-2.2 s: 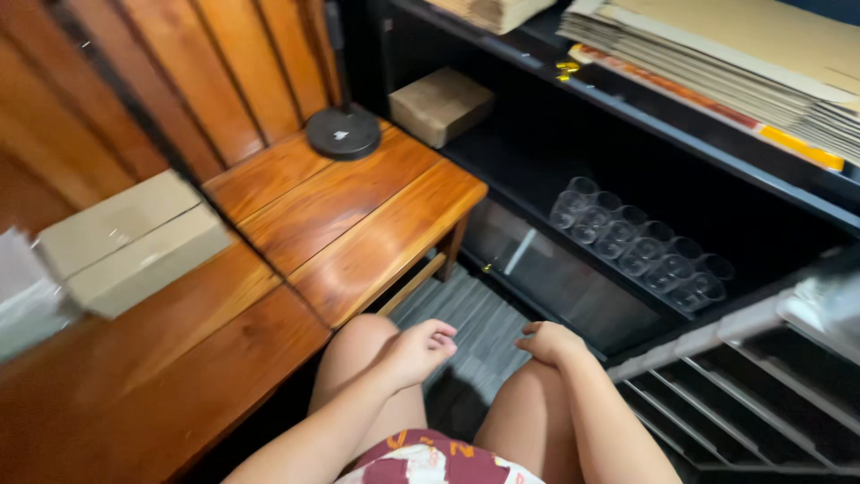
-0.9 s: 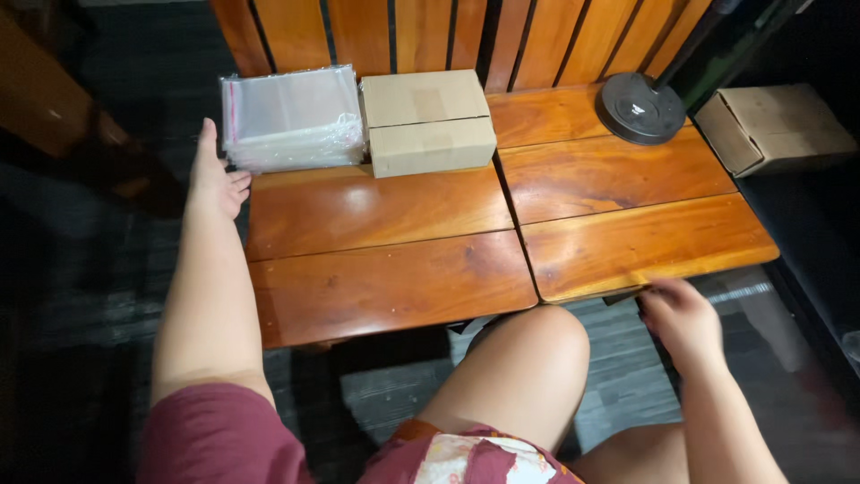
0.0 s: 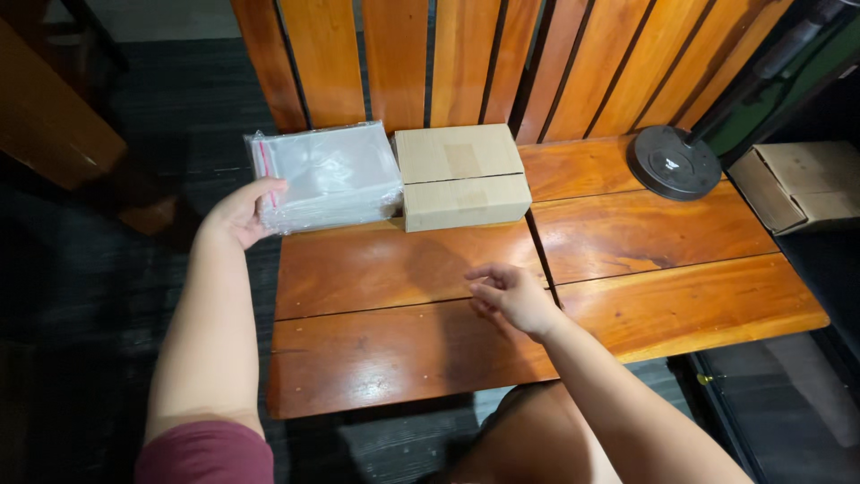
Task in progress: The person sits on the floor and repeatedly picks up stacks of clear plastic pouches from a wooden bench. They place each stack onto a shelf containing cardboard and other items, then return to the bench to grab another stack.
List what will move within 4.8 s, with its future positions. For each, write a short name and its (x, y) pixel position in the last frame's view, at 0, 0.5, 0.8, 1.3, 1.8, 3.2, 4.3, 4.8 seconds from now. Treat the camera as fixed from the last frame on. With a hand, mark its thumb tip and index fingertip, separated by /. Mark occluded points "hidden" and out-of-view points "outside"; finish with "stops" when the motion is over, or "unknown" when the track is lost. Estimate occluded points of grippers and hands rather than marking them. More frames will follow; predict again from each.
stack of clear plastic pouches: (327, 176) (314, 204) (304, 271) (372, 334) (448, 308) (721, 273) (739, 268) (739, 268)
left hand: (292, 179)/(287, 187) (281, 223)/(282, 231) (261, 301)/(254, 290) (312, 362)/(333, 351) (402, 327)/(399, 333) (663, 277)/(630, 255) (637, 302)/(649, 262) (638, 295)/(639, 258)
right hand: (473, 291)/(466, 277) (486, 292)/(481, 284) (456, 287)/(455, 283) (459, 290)/(416, 300) (541, 312)/(520, 309) (822, 344)/(813, 348) (704, 469)/(713, 458) outside

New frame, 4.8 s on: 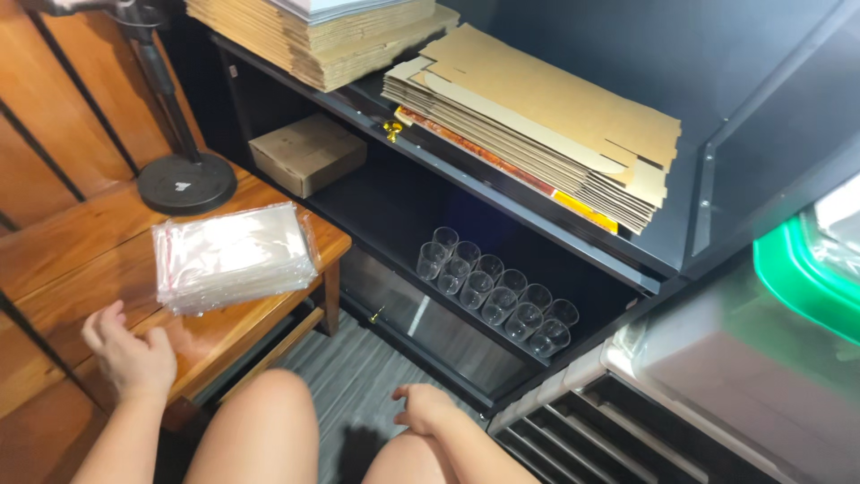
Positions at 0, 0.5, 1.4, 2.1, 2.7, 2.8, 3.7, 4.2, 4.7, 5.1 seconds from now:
thin pack of clear pouches: hidden hidden hidden hidden (224, 247) (223, 247) (228, 255) (229, 254) (232, 255) (260, 233)
left hand: (142, 335)/(118, 304) (149, 328)/(114, 299) (183, 298)/(163, 269) (178, 297)/(182, 277) (187, 303)/(182, 280) (186, 306)/(179, 281) (189, 305)/(187, 289) (194, 302)/(188, 285) (187, 297)/(185, 284) (206, 264)/(204, 253)
right hand: (396, 422)/(394, 398) (399, 417)/(400, 394) (336, 295)/(337, 287) (283, 278)/(291, 251) (294, 274)/(294, 253) (295, 274)/(294, 254) (291, 281)/(288, 265) (291, 279)/(290, 263) (297, 277)/(295, 266) (328, 260)/(328, 251)

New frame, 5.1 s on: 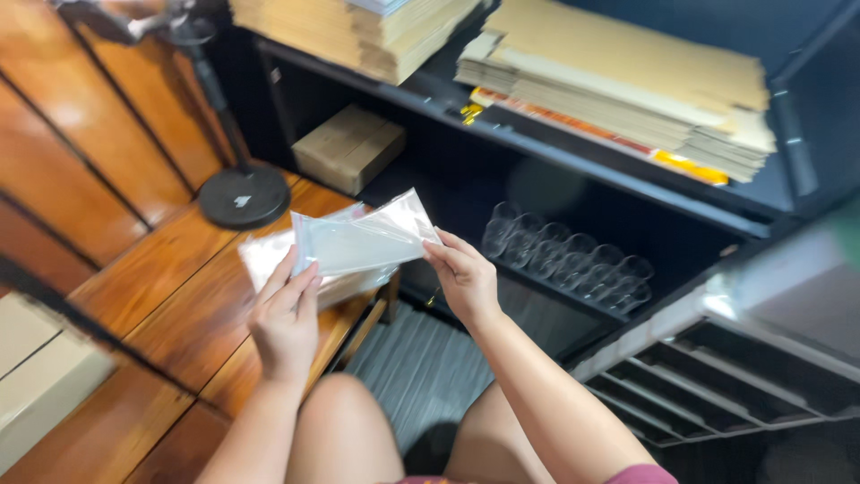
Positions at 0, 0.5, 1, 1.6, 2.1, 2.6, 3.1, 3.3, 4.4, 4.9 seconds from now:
thin pack of clear pouches: (364, 238) (522, 89) (619, 37) (606, 57) (589, 85) (594, 88) stops
left hand: (318, 277)/(315, 266) (466, 132)/(453, 131) (559, 48)/(555, 45) (551, 60)/(546, 60) (534, 80)/(529, 83) (529, 93)/(532, 86) (423, 228)/(422, 206) (336, 269)/(330, 254) (301, 312)/(289, 294) (299, 312)/(290, 294)
right hand: (424, 255)/(424, 245) (622, 146)/(631, 136) (699, 92)/(714, 79) (682, 92)/(689, 85) (666, 119)/(672, 117) (666, 130)/(676, 120) (513, 207)/(512, 204) (438, 252)/(436, 245) (352, 294)/(349, 263) (353, 295)/(350, 263)

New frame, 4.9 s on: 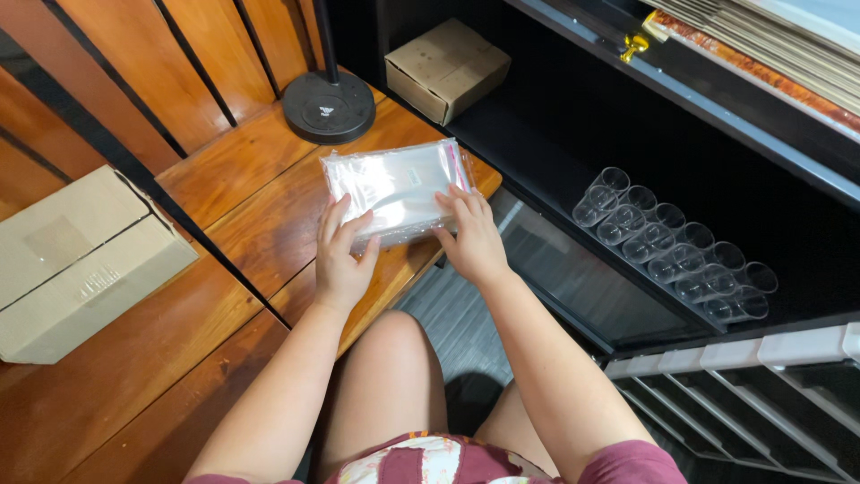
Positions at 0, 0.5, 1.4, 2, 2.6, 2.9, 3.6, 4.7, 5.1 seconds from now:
right hand: (434, 231)/(438, 196) (436, 233)/(438, 196) (438, 237)/(440, 197) (436, 239)/(440, 198) (436, 239)/(440, 198) (436, 240)/(440, 197) (432, 237)/(440, 198) (464, 223)/(463, 199) (467, 220)/(466, 203)

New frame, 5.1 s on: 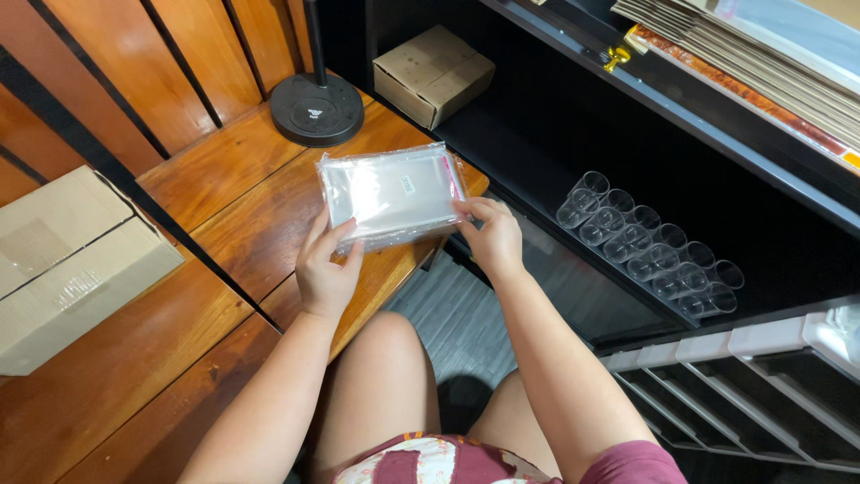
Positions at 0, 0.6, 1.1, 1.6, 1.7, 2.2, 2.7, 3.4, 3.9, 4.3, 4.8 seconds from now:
thin pack of clear pouches with white label: (392, 192) (403, 193) (480, 155) (678, 74) (720, 52) outside (829, 13) (791, 39) stops
left hand: (360, 240)/(354, 221) (359, 231)/(358, 216) (425, 205)/(416, 183) (608, 117)/(593, 88) (647, 98)/(633, 67) outside (758, 21)/outside (738, 31)/(746, 17) (748, 28)/(753, 1) (545, 126)/(549, 123) (367, 227)/(368, 223)
right hand: (456, 223)/(456, 207) (468, 209)/(470, 196) (565, 188)/(580, 165) (807, 146)/(841, 131) outside outside outside outside outside outside/(858, 143) (591, 200)/(587, 193)

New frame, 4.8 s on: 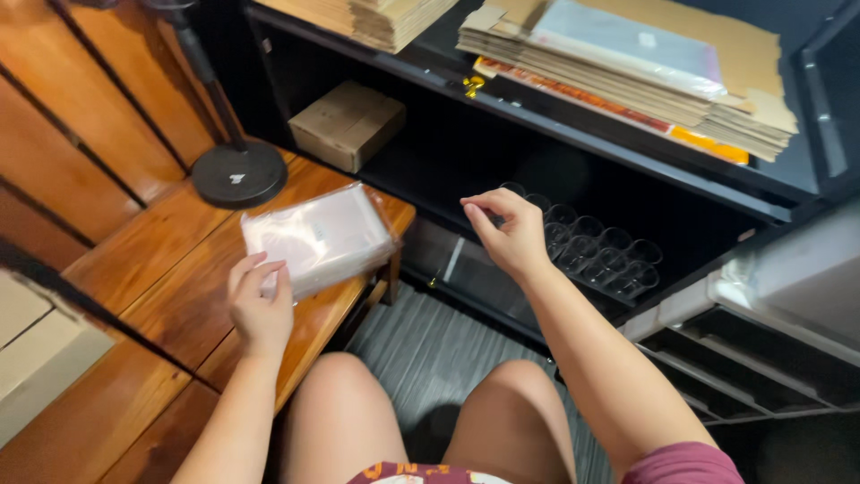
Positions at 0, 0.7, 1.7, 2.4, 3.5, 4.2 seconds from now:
stack of clear plastic pouches: (320, 242) (320, 242) (271, 232) stops
left hand: (283, 270)/(282, 266) (290, 286)/(265, 261) stops
right hand: (468, 206)/(463, 201) (348, 261)/(355, 224) (354, 257)/(358, 226) stops

